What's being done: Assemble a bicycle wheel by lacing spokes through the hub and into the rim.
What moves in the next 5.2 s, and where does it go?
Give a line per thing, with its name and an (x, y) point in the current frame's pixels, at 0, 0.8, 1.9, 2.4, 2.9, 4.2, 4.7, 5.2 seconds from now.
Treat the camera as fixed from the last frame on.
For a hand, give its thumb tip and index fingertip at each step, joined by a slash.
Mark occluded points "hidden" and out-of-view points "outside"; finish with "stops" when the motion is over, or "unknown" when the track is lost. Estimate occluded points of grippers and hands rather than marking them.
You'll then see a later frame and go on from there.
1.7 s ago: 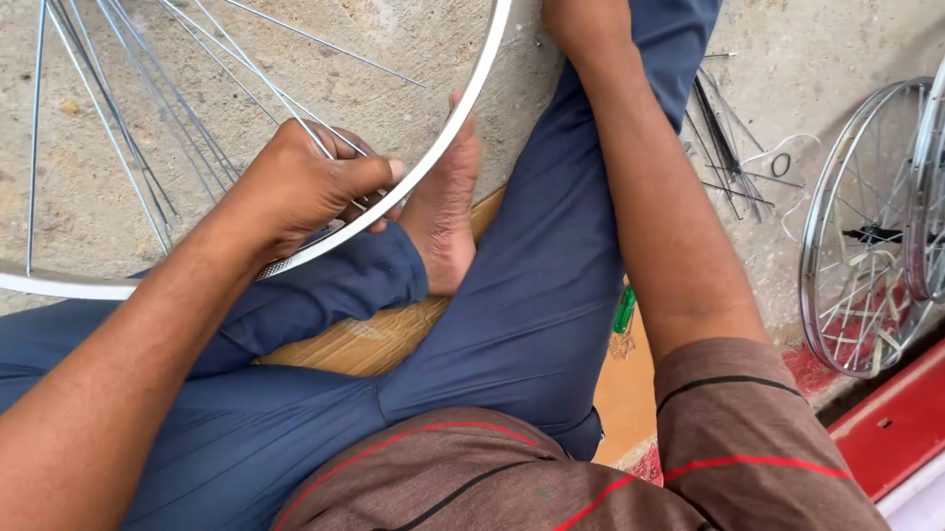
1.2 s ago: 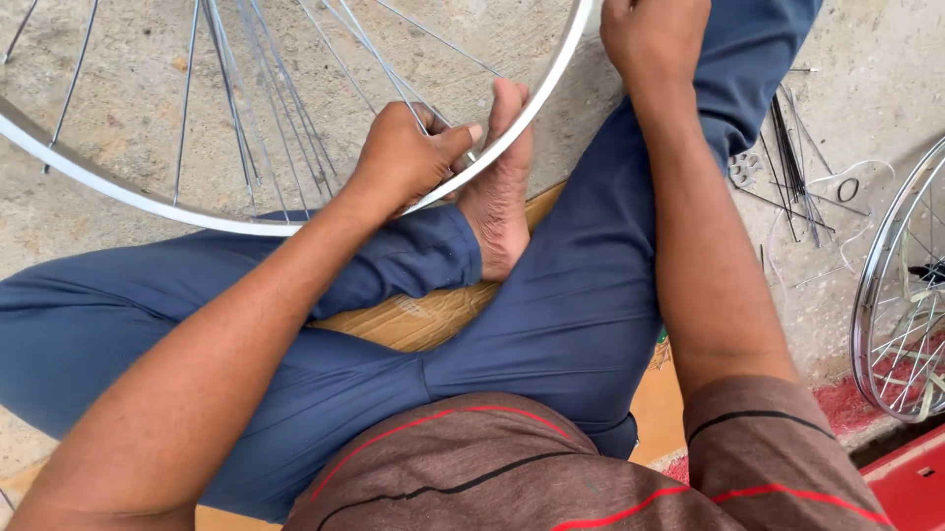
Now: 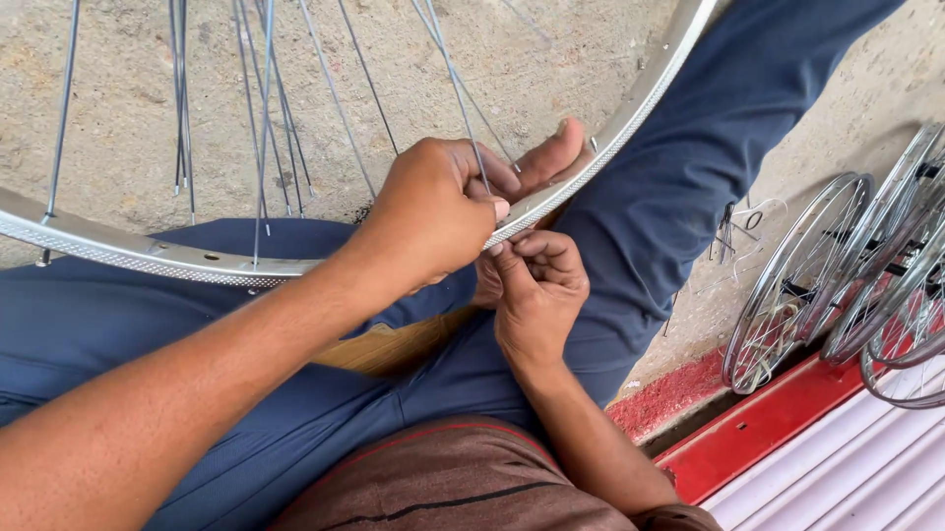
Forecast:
silver spoked bicycle wheel: (325, 125) (330, 130) (333, 128) (330, 127) (331, 125) (307, 101) (317, 116) (310, 116)
small metal spoke nipple: (498, 248) (511, 241) (503, 216) (500, 216) (500, 216) hidden (494, 211) hidden
left hand: (501, 194)/(508, 183) (496, 192)/(507, 190) (498, 182)/(498, 184) (501, 180)/(497, 185) (503, 182)/(496, 189) (483, 220)/(484, 185) (480, 211)/(479, 181) (502, 218)/(479, 204)
right hand: (498, 240)/(517, 241) (512, 237)/(534, 238) (504, 223)/(509, 212) (504, 225)/(507, 213) (503, 226)/(503, 218) (496, 225)/(500, 213) (495, 226)/(498, 219) (590, 129)/(600, 117)

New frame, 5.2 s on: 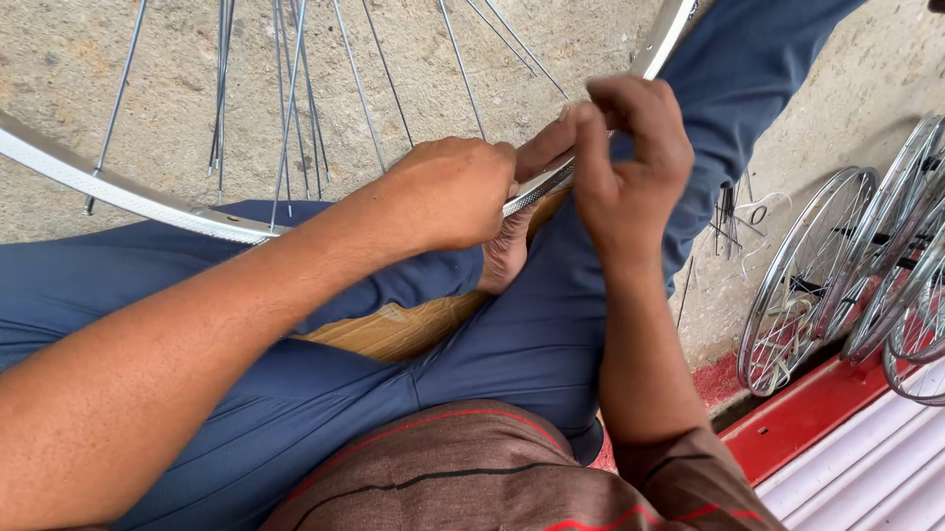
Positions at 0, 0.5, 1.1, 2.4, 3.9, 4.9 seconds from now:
silver spoked bicycle wheel: (332, 103) (331, 96) (319, 89) (326, 73) (308, 76) (306, 60)
left hand: (514, 197)/(492, 186) (517, 194)/(493, 186) (534, 71)/(538, 46) (557, 113)/(566, 95) (552, 109)/(545, 99) (546, 127)/(546, 78)
right hand: (595, 103)/(605, 90) (584, 62)/(589, 58) (574, 141)/(583, 123) (570, 124)/(576, 112) (566, 123)/(570, 112) (569, 120)/(582, 98)

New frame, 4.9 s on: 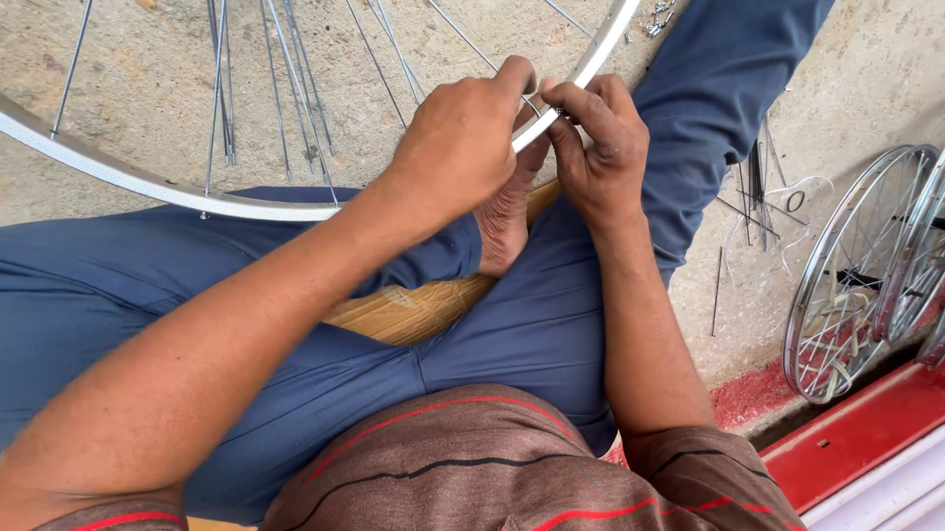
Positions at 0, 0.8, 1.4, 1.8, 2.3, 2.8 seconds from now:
silver spoked bicycle wheel: (303, 81) outside (292, 12) (288, 22) (291, 10) (366, 3)
left hand: (520, 120)/(514, 76) (557, 89)/(520, 104) (538, 95)/(506, 105) (518, 70)/(519, 82) (550, 89)/(515, 123) (447, 228)/(443, 183)
right hand: (542, 112)/(546, 88) (548, 127)/(566, 124) (541, 133)/(553, 131) (538, 117)/(557, 115) (586, 127)/(622, 97) (529, 195)/(528, 163)

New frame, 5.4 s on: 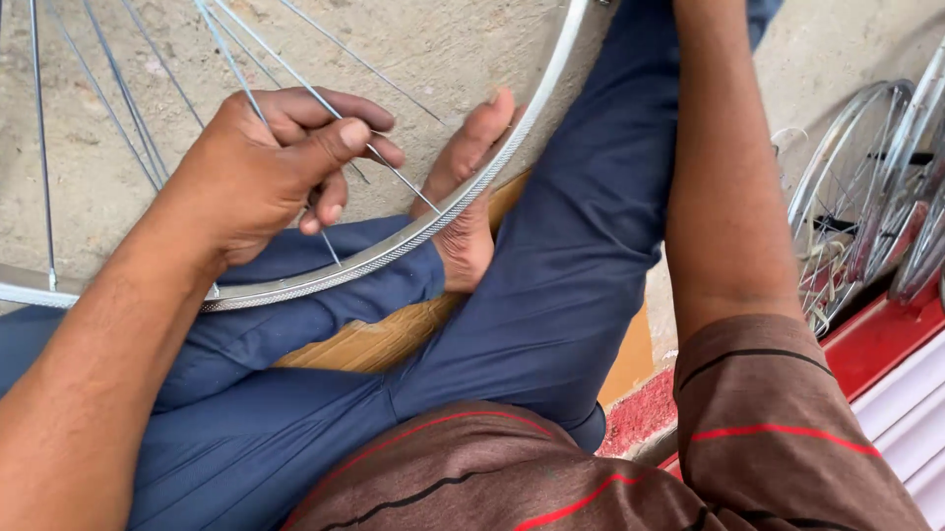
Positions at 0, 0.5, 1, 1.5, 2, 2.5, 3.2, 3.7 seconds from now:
silver spoked bicycle wheel: (266, 125) (262, 159) (221, 161) (224, 157) (218, 151) (216, 135) (205, 120) (225, 117)
small metal spoke nipple: hidden hidden hidden (458, 217) (445, 202) (448, 188) (474, 159) (494, 137)
left hand: (350, 114)/(368, 115) (403, 141)/(420, 136) (426, 182)/(435, 192) (433, 176)/(435, 197) (429, 178)/(425, 198) (436, 183)/(411, 194) (455, 169)/(439, 184) (431, 166)/(419, 162)

